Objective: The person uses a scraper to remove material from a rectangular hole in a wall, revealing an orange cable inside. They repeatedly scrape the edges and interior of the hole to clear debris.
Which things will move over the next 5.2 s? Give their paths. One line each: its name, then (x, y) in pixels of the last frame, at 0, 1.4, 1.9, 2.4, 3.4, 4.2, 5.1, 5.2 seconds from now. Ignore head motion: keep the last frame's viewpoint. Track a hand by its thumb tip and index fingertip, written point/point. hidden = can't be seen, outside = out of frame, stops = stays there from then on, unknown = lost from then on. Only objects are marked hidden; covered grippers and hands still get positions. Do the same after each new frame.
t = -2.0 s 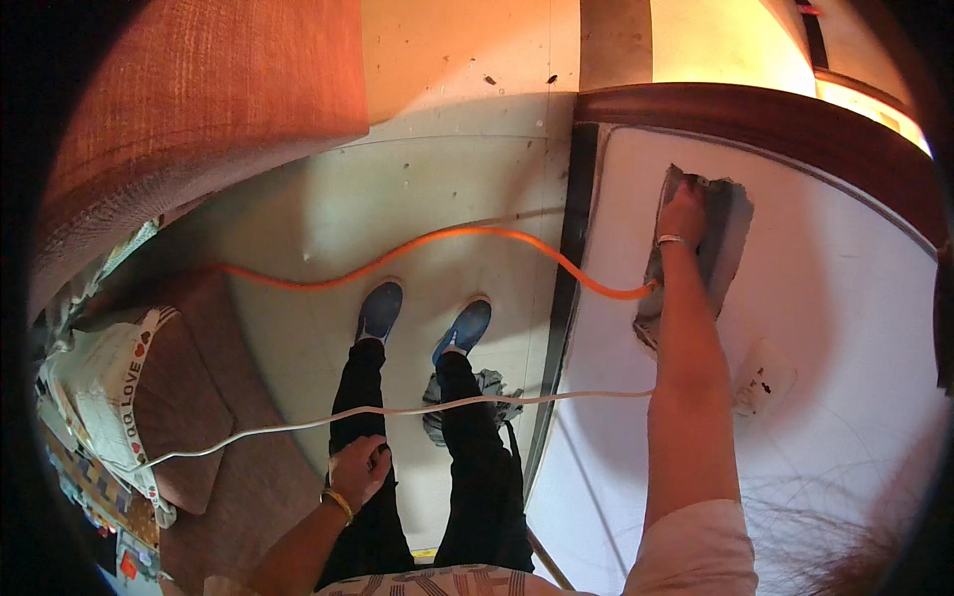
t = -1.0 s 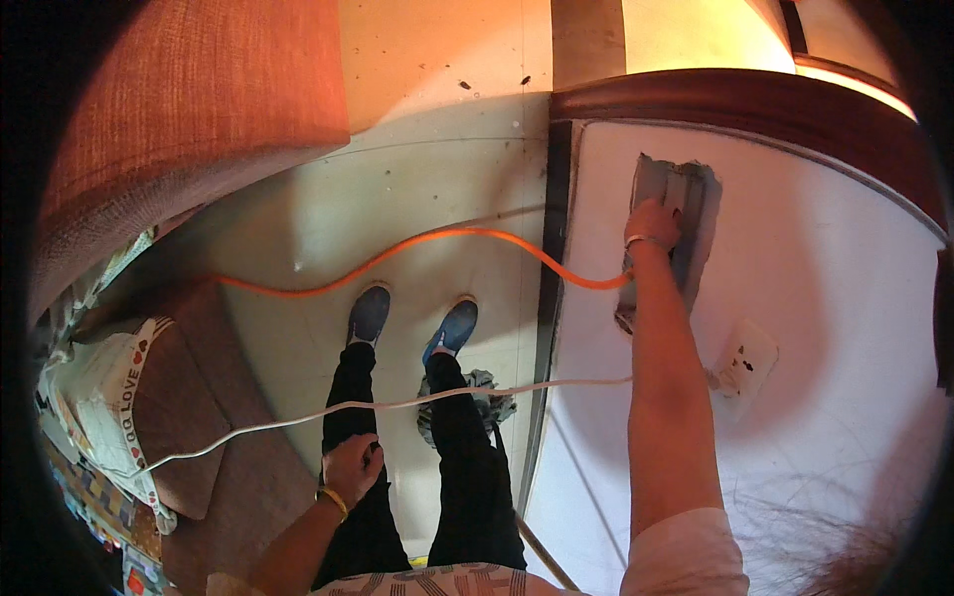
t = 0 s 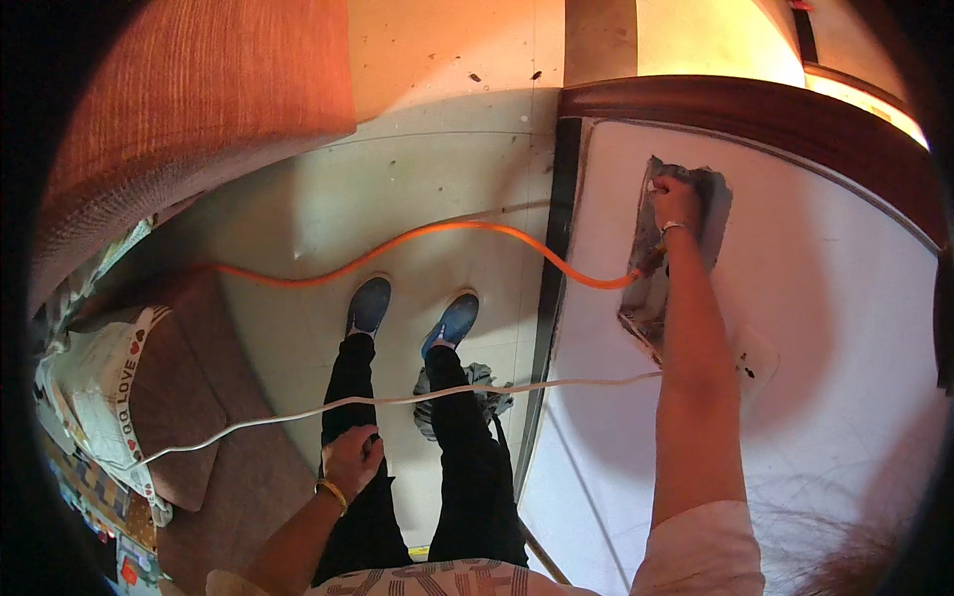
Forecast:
right hand: (653, 189)/(655, 185) (659, 193)/(660, 194) (652, 195)/(657, 193) (663, 203)/(661, 197) (646, 218)/(653, 217) (661, 217)/(662, 219) (666, 211)/(667, 210) (659, 238)/(657, 232)

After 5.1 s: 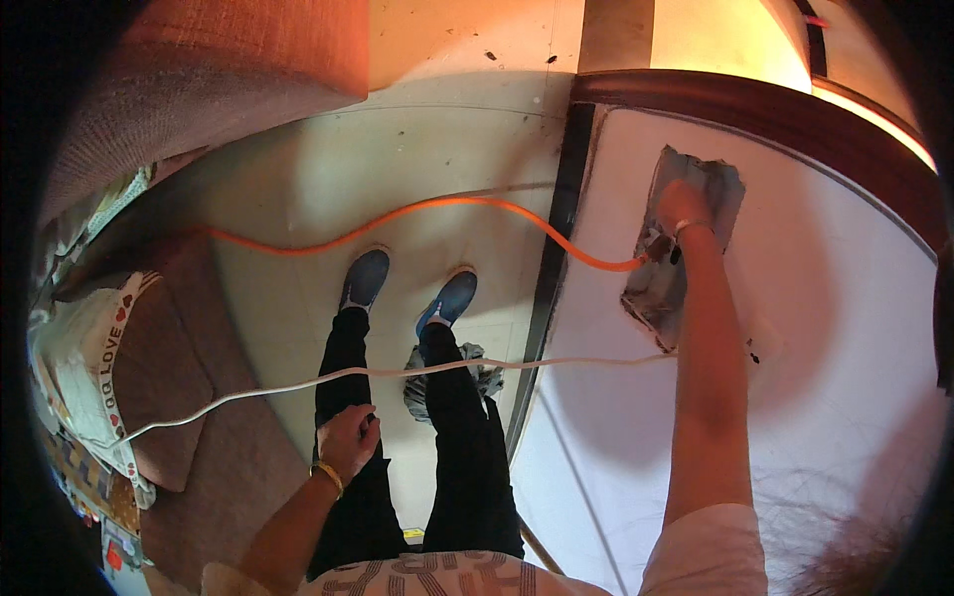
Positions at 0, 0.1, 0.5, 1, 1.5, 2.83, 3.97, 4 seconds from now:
left hand: (377, 424)/(372, 411) (372, 426)/(367, 412) (367, 426)/(362, 414) (354, 426)/(351, 414) stops
right hand: (668, 200)/(668, 199) (661, 225)/(659, 219) (583, 370)/(593, 347) (650, 255)/(667, 234) (639, 245)/(655, 235) (621, 256)/(630, 248) (639, 256)/(647, 246) (638, 255)/(649, 244)

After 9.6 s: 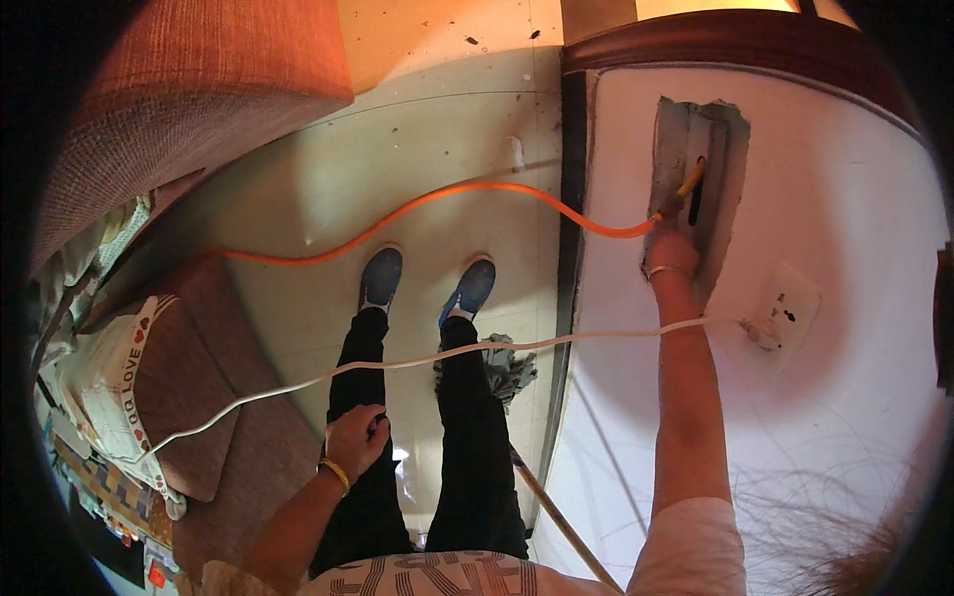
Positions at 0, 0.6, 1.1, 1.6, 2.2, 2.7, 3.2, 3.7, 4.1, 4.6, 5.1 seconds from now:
crumpled white tissue: hidden (650, 237) hidden hidden hidden (617, 259) hidden hidden hidden hidden hidden
right hand: (656, 222)/(663, 226) (657, 225)/(654, 221) (659, 234)/(659, 229) (657, 235)/(656, 233) (649, 232)/(656, 223) (616, 269)/(618, 260) (656, 228)/(660, 223) (647, 220)/(660, 225) (653, 223)/(664, 220) (647, 236)/(651, 220) (652, 226)/(661, 218)

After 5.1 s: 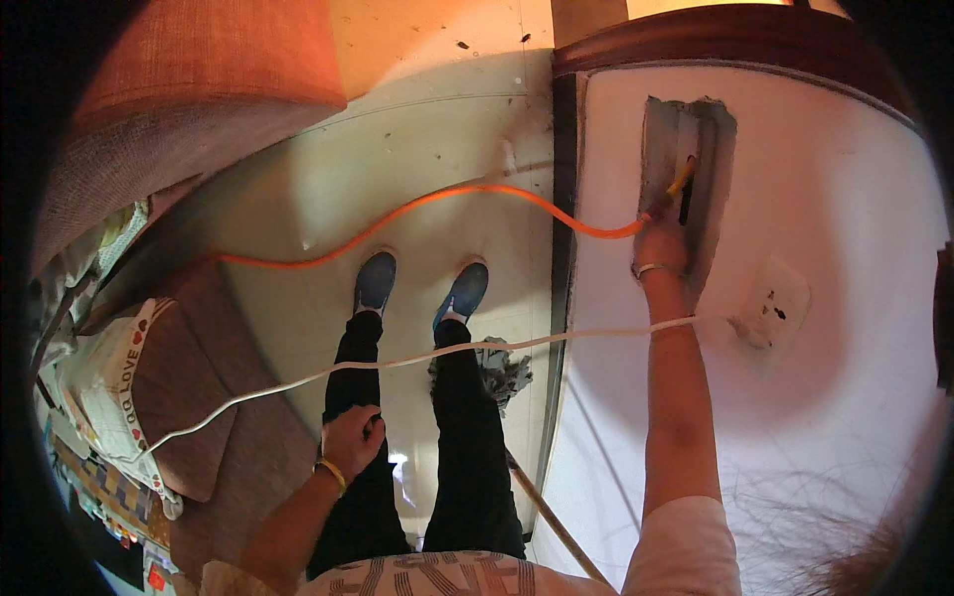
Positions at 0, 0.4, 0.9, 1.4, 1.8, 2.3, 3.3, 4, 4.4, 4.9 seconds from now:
crumpled white tissue: hidden (645, 239) (644, 244) (652, 219) (658, 196) (666, 164) (658, 235) (646, 223) (650, 232) (656, 243)
right hand: (649, 227)/(658, 219) (650, 233)/(663, 203) (656, 237)/(657, 229) (652, 232)/(654, 222) (656, 230)/(661, 221) (672, 184)/(673, 170) (662, 238)/(671, 227) (648, 228)/(651, 235) (650, 219)/(676, 201) (654, 242)/(654, 232)

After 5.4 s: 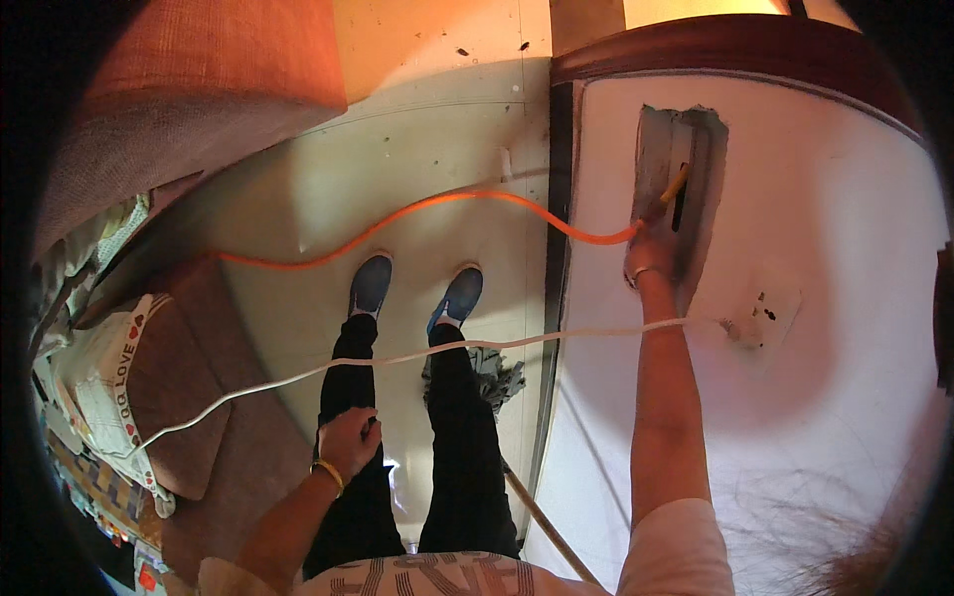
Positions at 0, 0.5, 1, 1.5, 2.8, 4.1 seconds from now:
crumpled white tissue: (648, 244) (649, 239) hidden hidden (643, 243) (666, 211)
right hand: (639, 233)/(642, 226) (653, 237)/(659, 222) (639, 222)/(659, 210) (637, 217)/(654, 211) (652, 244)/(648, 239) (658, 228)/(664, 216)

